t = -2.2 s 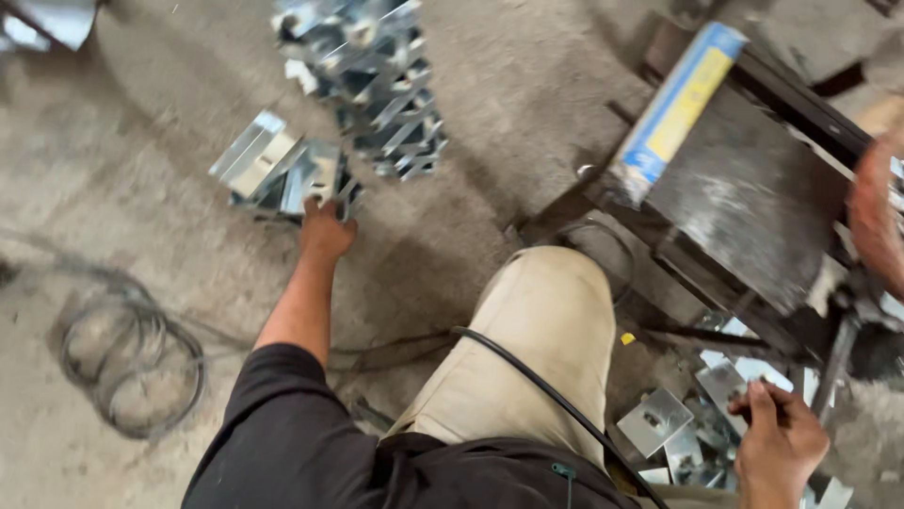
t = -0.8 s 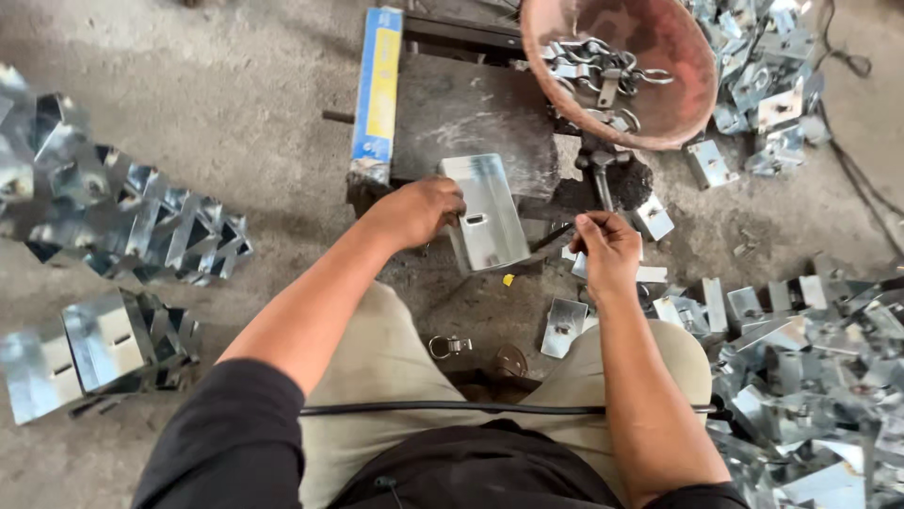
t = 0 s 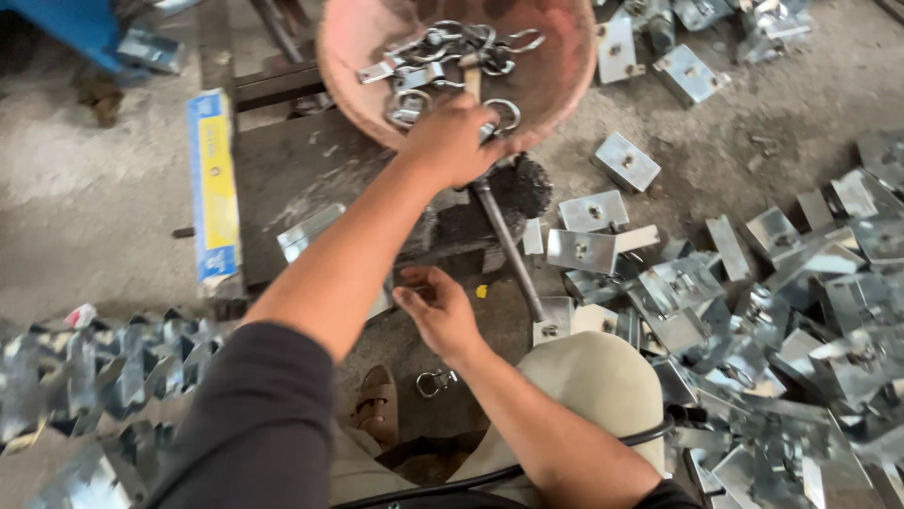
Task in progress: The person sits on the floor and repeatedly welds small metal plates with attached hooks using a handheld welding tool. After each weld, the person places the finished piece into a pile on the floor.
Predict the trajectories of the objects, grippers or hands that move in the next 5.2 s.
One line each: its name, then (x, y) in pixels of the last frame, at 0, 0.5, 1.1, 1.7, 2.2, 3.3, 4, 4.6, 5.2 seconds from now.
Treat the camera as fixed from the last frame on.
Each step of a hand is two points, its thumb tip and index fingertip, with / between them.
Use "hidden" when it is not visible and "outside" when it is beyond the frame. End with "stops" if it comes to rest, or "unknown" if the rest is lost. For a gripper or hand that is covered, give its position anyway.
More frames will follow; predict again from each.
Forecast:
slotted metal box plate: (319, 243) (319, 243) (319, 243) (326, 299) (329, 296) (357, 281) (309, 252) (342, 229) (338, 231)
metal ring hook with tab: (494, 119) (517, 112) (351, 241) (379, 231) (379, 235) (393, 232) (359, 215) (368, 198) (363, 193)
metal-handled hammer: (501, 238) (501, 238) (489, 222) (426, 239) (346, 322) (365, 337) (457, 254) (454, 282) (454, 282)
black welding electrode holder with cable: (684, 417) (684, 417) (684, 417) (684, 417) (684, 417) (684, 417) (684, 417) (684, 417) (715, 376)
left hand: (509, 149)/(485, 127) (545, 128)/(514, 135) (319, 224)/(310, 230) (328, 227)/(324, 222) (329, 229)/(323, 222) (341, 229)/(333, 219) (355, 304)/(341, 277) (342, 209)/(338, 207) (339, 208)/(332, 201)
right hand: (399, 291)/(403, 276) (434, 269)/(445, 245) (487, 261)/(513, 226) (484, 285)/(490, 275) (448, 338)/(446, 319) (466, 331)/(477, 313) (530, 274)/(533, 243) (671, 310)/(694, 286) (735, 353)/(733, 344)

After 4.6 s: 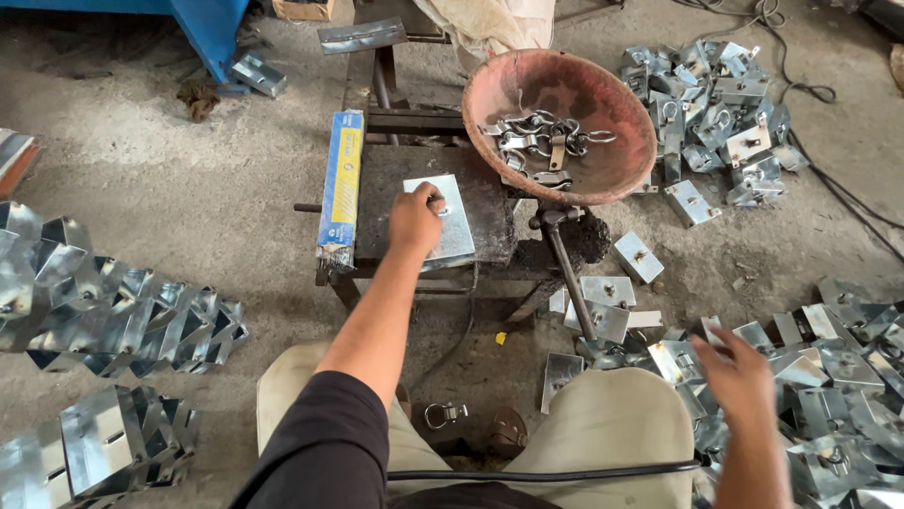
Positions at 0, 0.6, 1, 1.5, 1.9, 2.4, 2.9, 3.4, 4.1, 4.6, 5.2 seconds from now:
black welding electrode holder with cable: (709, 461) (734, 400) (676, 279) (552, 283) (530, 281) (524, 278) (521, 278) stops
right hand: (694, 348)/(711, 336) (738, 398)/(736, 392) (699, 286)/(669, 274) (523, 298)/(557, 277) (501, 300)/(535, 269) (495, 297)/(528, 265) (495, 297)/(522, 267) (492, 297)/(519, 268) (494, 295)/(526, 267) (493, 295)/(517, 265) (491, 296)/(516, 267)

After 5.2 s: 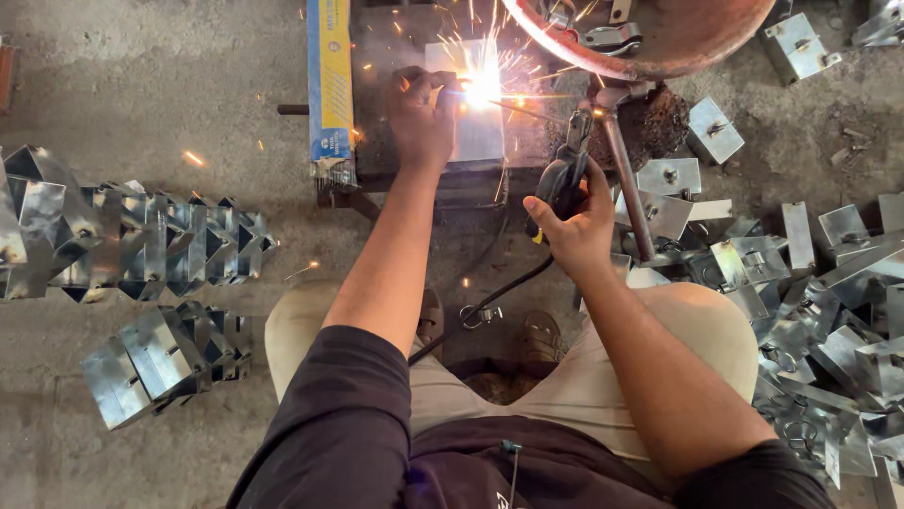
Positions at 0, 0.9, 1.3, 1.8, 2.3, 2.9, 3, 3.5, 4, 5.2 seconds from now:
slotted metal box plate: (469, 105) (457, 121) (465, 126) (484, 120) (473, 142) (480, 128) (479, 132) (477, 134) (474, 133) (435, 163)
metal ring hook with tab: hidden (460, 117) (472, 125) (468, 100) (481, 134) hidden hidden hidden hidden (419, 169)
black welding electrode holder with cable: (562, 180) (629, 185) (663, 192) (655, 187) (590, 190) (587, 192) (584, 192) (576, 194) (575, 193) (476, 248)
left hand: (455, 89)/(452, 83) (508, 178)/(427, 145) (396, 181)/(470, 167) (443, 168)/(417, 114) (415, 202)/(400, 106) (417, 191)/(406, 105) (425, 192)/(413, 107) (418, 194)/(404, 100) (418, 193)/(402, 100) (528, 321)/(539, 288)
right hand: (531, 201)/(565, 161) (624, 186)/(638, 159) (662, 180)/(664, 173) (646, 186)/(651, 174) (564, 212)/(601, 169) (565, 211)/(591, 171) (566, 210)/(589, 170) (557, 207)/(581, 173) (562, 204)/(578, 171) (449, 282)/(448, 258)

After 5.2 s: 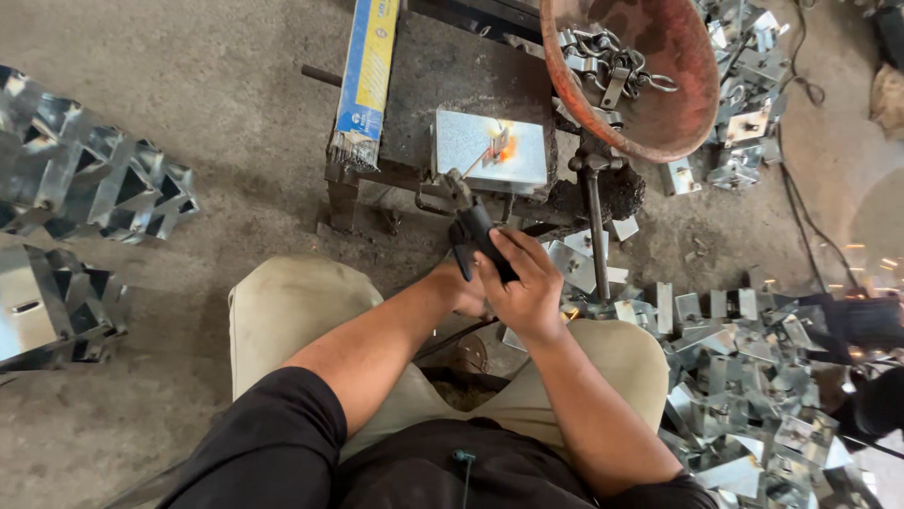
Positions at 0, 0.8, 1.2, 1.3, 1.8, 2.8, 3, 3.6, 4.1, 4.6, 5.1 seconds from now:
slotted metal box plate: (490, 150) (490, 150) (490, 150) (490, 150) (490, 150) (483, 138) (473, 135) (667, 267) (822, 381) hidden hidden
slotted metal box plate: (20, 304) (20, 304) (20, 304) (20, 304) (20, 304) (20, 304) (20, 304) (20, 304) (20, 304) (20, 304) (69, 278)
black welding electrode holder with cable: (477, 238) (474, 224) (478, 224) (478, 224) (480, 221) (695, 375) (642, 404) (641, 419) (652, 411) stops
left hand: (484, 319)/(494, 293) (489, 316)/(502, 300) (492, 320)/(494, 297) (489, 320)/(490, 301) (489, 313)/(496, 298) (440, 183)/(444, 81) (444, 179)/(449, 89) (684, 317)/(732, 257) (548, 301)/(556, 267) (225, 266)/(213, 252) (165, 310)/(145, 305)
right hand: (481, 254)/(495, 230) (477, 243)/(490, 219) (477, 244)/(490, 219) (478, 243)/(491, 219) (477, 241)/(492, 216) (718, 375)/(687, 364) (637, 405)/(618, 400) (646, 426)/(635, 433) (663, 423)/(653, 423) (647, 285)/(645, 287) (603, 248)/(604, 250)

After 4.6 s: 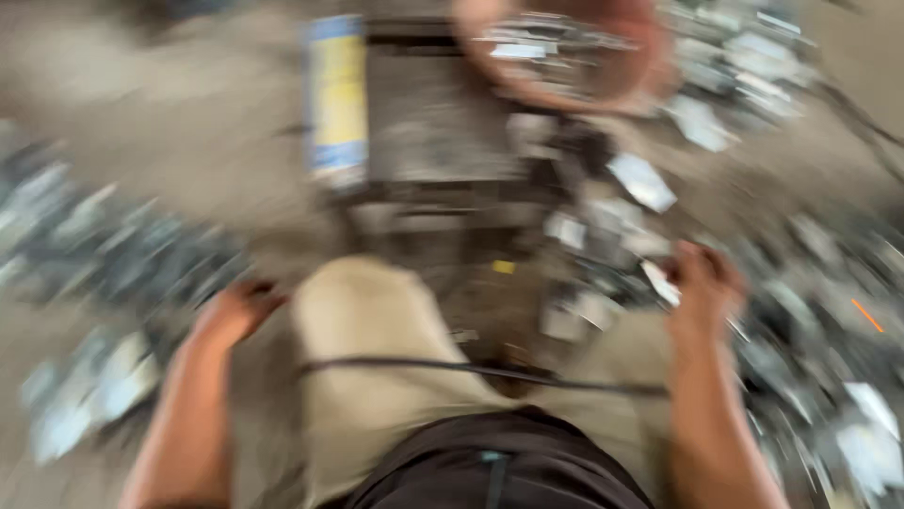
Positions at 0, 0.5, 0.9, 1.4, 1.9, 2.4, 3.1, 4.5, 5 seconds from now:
slotted metal box plate: (119, 375) (164, 325) (156, 330) (313, 214) (522, 173) (502, 148) stops
metal ring hook with tab: hidden hidden hidden hidden (590, 61) (590, 61) (582, 68) (590, 96) (486, 162)
left hand: (281, 297)/(273, 287) (247, 342)/(233, 340) (225, 329)/(221, 331) (295, 245)/(292, 234) (529, 238)/(531, 232) (570, 215)/(550, 189) (632, 98)/(584, 86) (594, 79)/(590, 82) (499, 129)/(492, 126)
right hand: (689, 254)/(688, 257) (633, 223)/(635, 225) (593, 225)/(595, 231) (593, 215)/(593, 213) (572, 219)/(564, 215) (525, 217)/(493, 219) (531, 212)/(515, 211) (590, 197)/(577, 195) (607, 218)/(630, 200)

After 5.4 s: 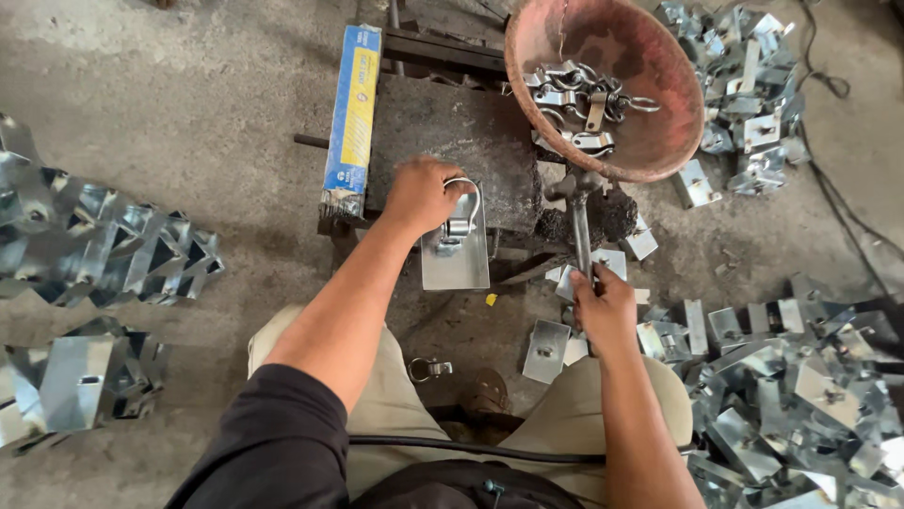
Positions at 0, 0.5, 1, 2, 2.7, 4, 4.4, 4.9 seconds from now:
slotted metal box plate: (455, 243) (449, 247) (451, 234) (466, 168) (464, 168) stops
metal ring hook with tab: (459, 209) (459, 206) (453, 210) (466, 159) (460, 160) (460, 166) stops
metal-handled hammer: (582, 233) (761, 378) (594, 276) (621, 237) (636, 237) stops
black welding electrode holder with cable: (698, 442) (698, 442) (698, 442) (698, 442) (698, 442) (622, 243) (563, 243) (547, 242)
left hand: (469, 186)/(463, 179) (471, 188)/(461, 181) (448, 184)/(445, 167) (461, 241)/(462, 213) (461, 156)/(462, 149) (456, 160)/(456, 155) stops
right hand: (576, 276)/(579, 277) (566, 313)/(574, 288) (589, 321)/(585, 310) (607, 271)/(612, 247) (717, 386)/(729, 390) (592, 252)/(597, 242) (515, 259)/(545, 236) (499, 259)/(533, 232)

